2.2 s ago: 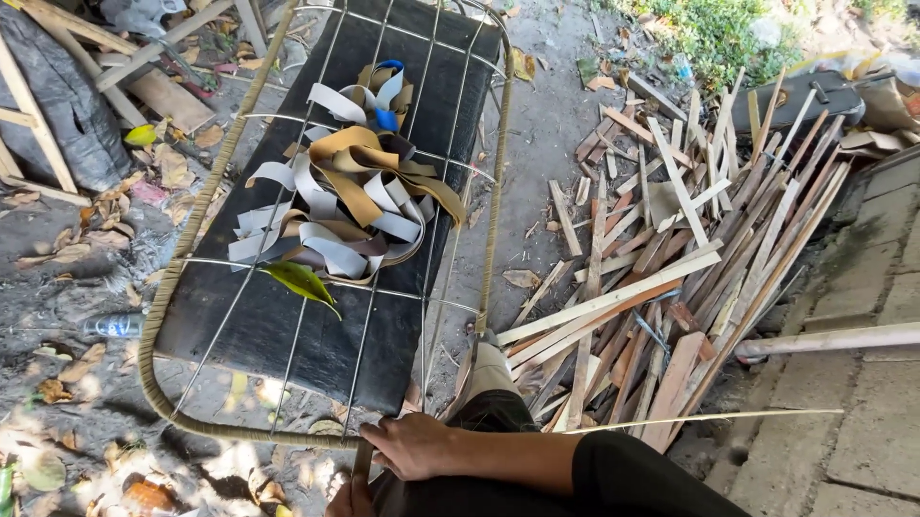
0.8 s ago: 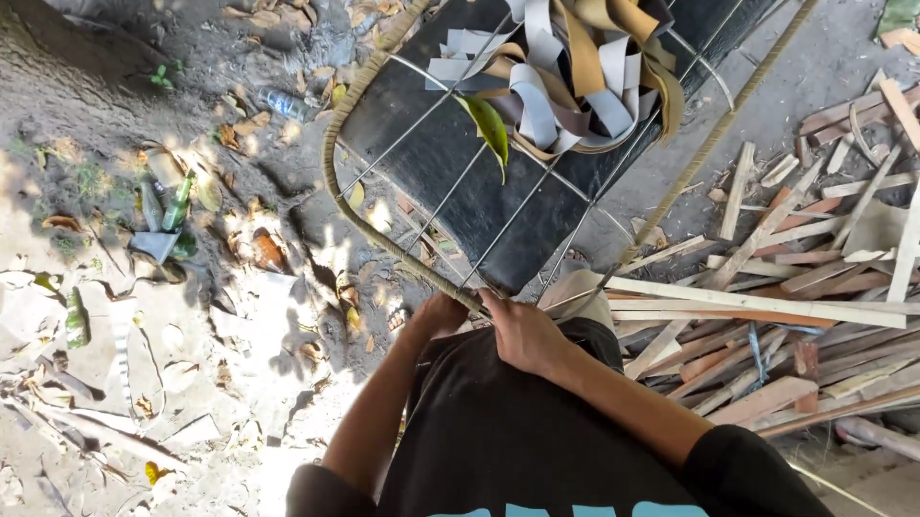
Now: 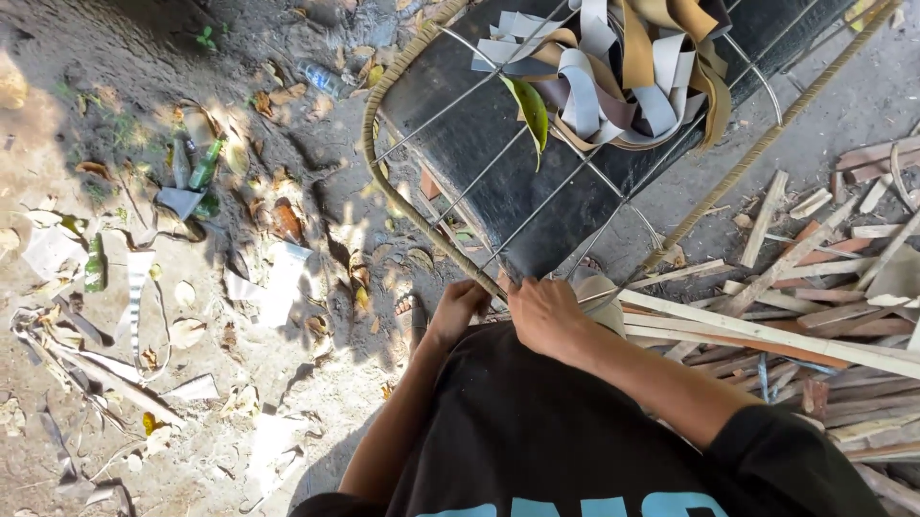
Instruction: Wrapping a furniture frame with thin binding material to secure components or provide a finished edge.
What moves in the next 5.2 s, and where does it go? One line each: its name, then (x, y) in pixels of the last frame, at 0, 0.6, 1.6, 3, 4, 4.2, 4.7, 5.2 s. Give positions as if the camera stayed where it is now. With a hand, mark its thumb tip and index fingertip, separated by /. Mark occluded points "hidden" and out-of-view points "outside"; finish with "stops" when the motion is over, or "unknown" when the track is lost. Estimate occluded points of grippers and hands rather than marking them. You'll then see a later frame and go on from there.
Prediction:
metal wire furniture frame with wrapped rim: (589, 122) (593, 124) (598, 116) (596, 123) (573, 140) (573, 142) (569, 141) (578, 129)
short olive-tan binding strip: (496, 293) (492, 302) (497, 292) (496, 290) (490, 318) (486, 316) stops
left hand: (487, 287)/(488, 310) (487, 310)/(481, 335) (489, 285)/(497, 283) (517, 291)/(500, 312) (489, 312)/(482, 332) (485, 318)/(478, 330) (469, 324)/(469, 328) (472, 322)/(453, 328)
right hand: (524, 311)/(527, 312) (509, 332)/(509, 289) (513, 304)/(502, 287) (508, 319)/(515, 309) (493, 339)/(507, 322) (499, 315)/(493, 310) (489, 316)/(483, 306) (487, 326)/(490, 312)

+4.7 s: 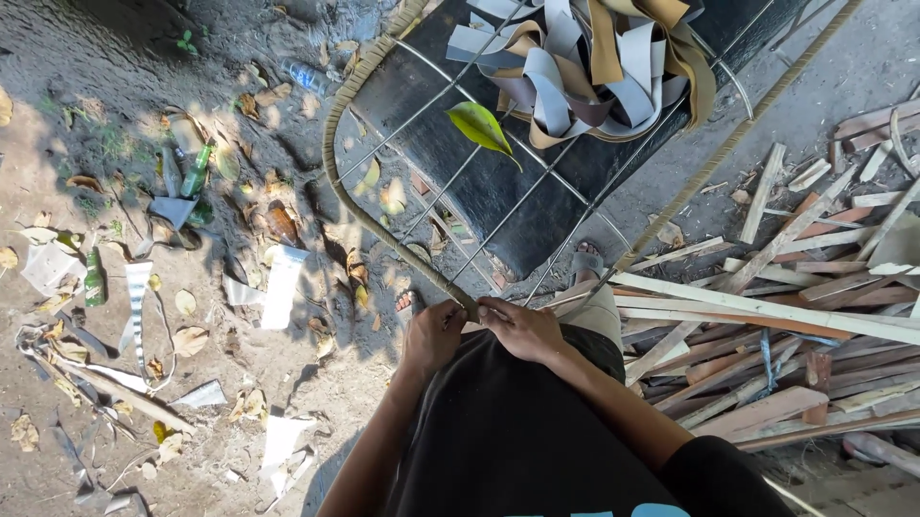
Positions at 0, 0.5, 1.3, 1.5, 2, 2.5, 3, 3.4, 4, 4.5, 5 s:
metal wire furniture frame with wrapped rim: (553, 126) (562, 113) (599, 73) (594, 73) (601, 71) (600, 74) (601, 74) (597, 71) (597, 71) (585, 72) (561, 125)
long tan strip with a hole: (605, 43) (605, 43) outside outside (628, 73) (589, 122) (591, 128) (574, 141) stops
olive-tan binding strip: (697, 72) (697, 72) (697, 72) (697, 72) (697, 72) (697, 72) (697, 72) (691, 118) (727, 46) outside (377, 232)
left hand: (463, 318)/(463, 322) (465, 316)/(446, 323) (623, 39)/(653, 21) (608, 21)/(618, 10) (513, 87)/(511, 94) (456, 210)/(459, 184) (538, 185)/(539, 173) (666, 164)/(708, 140) (721, 40)/(720, 61) outside (366, 298)/(374, 289)

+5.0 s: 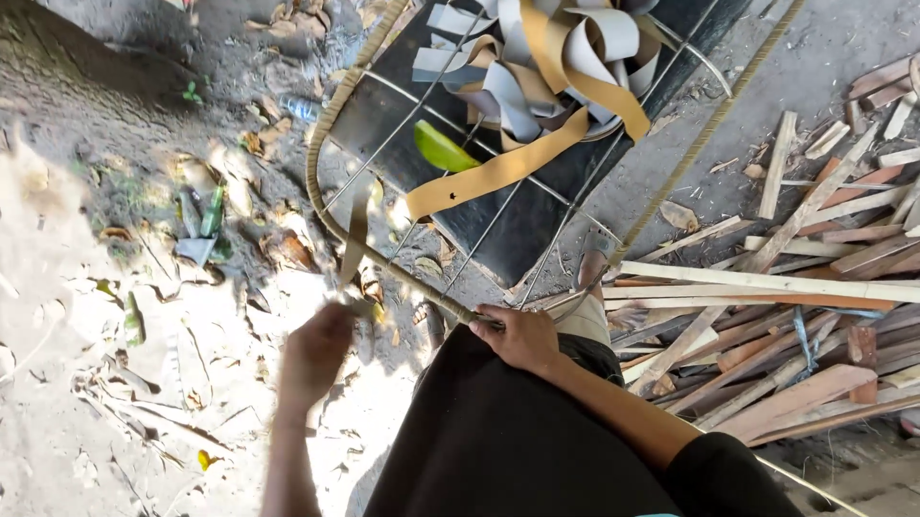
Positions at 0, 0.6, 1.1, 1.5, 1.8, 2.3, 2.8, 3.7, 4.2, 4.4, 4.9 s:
metal wire furniture frame with wrapped rim: (532, 129) (522, 137) (504, 151) (501, 162) (484, 166) (494, 154) (507, 149) (510, 156) (511, 154) stops
olive-tan binding strip: (354, 258) (454, 322) (465, 325) (459, 322) (461, 323) (452, 324) (436, 307) (430, 329) (466, 311) (467, 301) (471, 295)
left hand: (350, 322)/(359, 313) (461, 320)/(456, 321) (467, 325)/(465, 331) (463, 311)/(466, 312) (462, 316)/(463, 317) (454, 330)/(461, 330) (463, 322)/(450, 326) (461, 343)/(456, 365) (467, 287)/(456, 300) (486, 280)/(469, 284) (437, 311)/(438, 312)
right hand: (475, 325)/(477, 310) (473, 327)/(484, 324) (492, 341)/(492, 315) (475, 309)/(479, 326) (473, 303)/(476, 332) (466, 323)/(466, 309) (474, 321)/(470, 312) (470, 315)/(472, 314) (473, 317)/(480, 300) (476, 312)/(480, 297) (476, 316)/(477, 315)

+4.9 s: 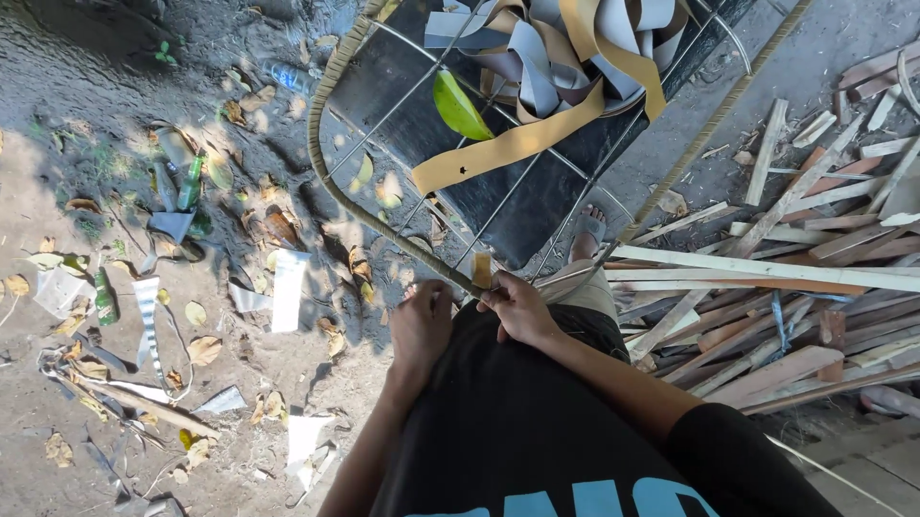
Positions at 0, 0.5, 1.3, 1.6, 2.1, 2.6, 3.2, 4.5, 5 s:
metal wire furniture frame with wrapped rim: (529, 122) (525, 125) (527, 130) (533, 125) (528, 125) (537, 120) (543, 117) (537, 114) (513, 110)
olive-tan binding strip: (482, 273) (477, 285) (434, 299) (476, 306) (460, 318) (487, 292) (482, 278) (490, 310) (475, 317)
left hand: (447, 288)/(447, 290) (489, 285)/(467, 278) (427, 279)/(416, 267) (478, 278)/(470, 308) (449, 334)/(439, 359) (486, 276)/(483, 280) (463, 289)/(469, 301) (493, 326)/(508, 351) (473, 319)/(480, 347)
right hand: (485, 295)/(486, 294) (489, 295)/(481, 291) (491, 298)/(482, 291) (491, 296)/(484, 289) (491, 300)/(486, 284) (493, 289)/(468, 272) (506, 310)/(515, 303) (509, 298)/(524, 291) (517, 295)/(501, 299)

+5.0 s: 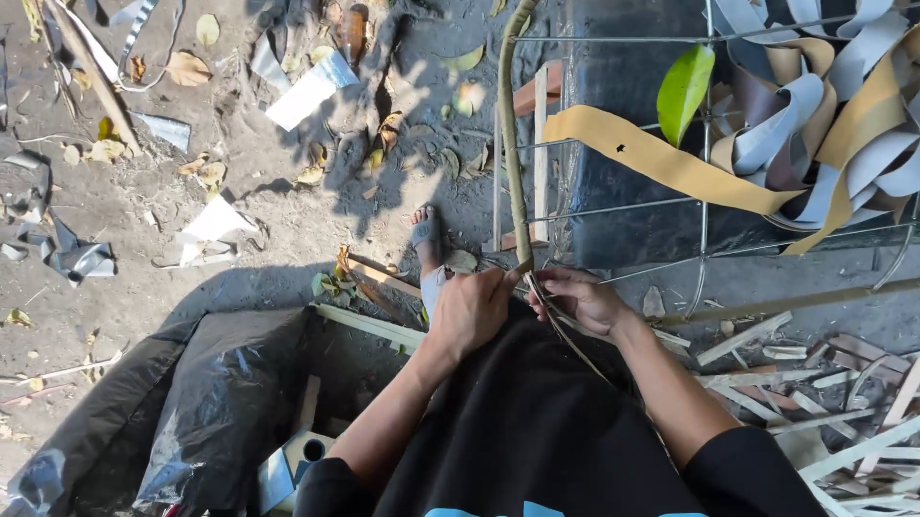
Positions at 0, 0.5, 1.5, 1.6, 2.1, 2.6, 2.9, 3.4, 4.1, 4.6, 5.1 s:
metal wire furniture frame with wrapped rim: (704, 144) (710, 152) (730, 175) (738, 178) (733, 178) (724, 182) (733, 178) (741, 181) (753, 178) (756, 183) (742, 177)
olive-tan binding strip: (515, 274) (525, 287) (543, 284) (552, 288) (541, 311) (522, 316) (522, 298) (535, 303) (542, 329) (549, 302) (541, 302)
left hand: (515, 276)/(494, 300) (530, 294)/(528, 297) (554, 272)/(541, 269) (568, 274)/(561, 274) (532, 305)/(518, 341) (535, 282)/(525, 296) (529, 285)/(522, 286) (544, 279)/(533, 283) (562, 297)/(563, 321) (547, 304)/(538, 328) (534, 303)/(540, 328)
right hand: (547, 284)/(529, 276) (544, 283)/(532, 281) (549, 293)/(539, 281) (554, 292)/(545, 279) (551, 296)/(545, 293) (541, 293)/(542, 301) (566, 286)/(578, 319) (561, 298)/(550, 286) (521, 381)/(535, 386) (573, 315)/(563, 328) (573, 309)/(561, 325)

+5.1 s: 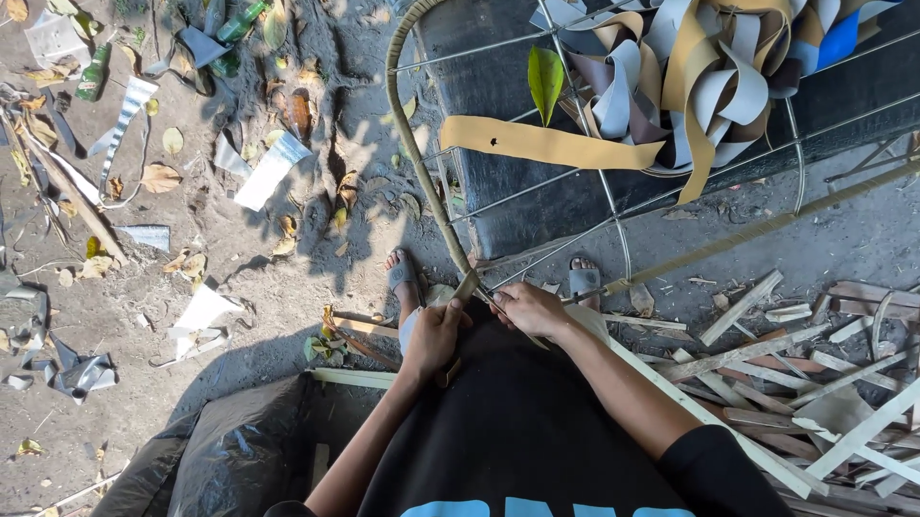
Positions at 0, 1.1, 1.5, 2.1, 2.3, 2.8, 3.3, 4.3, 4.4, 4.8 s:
olive-tan binding strip: (463, 294) (486, 282) (488, 279) (497, 269) (484, 297) (484, 296) (489, 281) (495, 287) (505, 312) (477, 312)
left hand: (455, 296)/(471, 320) (496, 290)/(497, 303) (495, 290)/(482, 295) (497, 281)/(489, 275) (471, 291)/(463, 297) (492, 284)/(498, 299) (506, 287)/(500, 287) (499, 277)/(495, 298) (497, 284)/(496, 321) (466, 324)/(467, 353)
right hand: (497, 295)/(493, 314) (482, 301)/(476, 303) (491, 301)/(479, 293) (499, 304)/(490, 302) (495, 296)/(494, 313) (496, 297)/(499, 306) (503, 306)/(490, 308) (500, 302)/(487, 298) (501, 301)/(494, 293) (502, 303)/(495, 310)

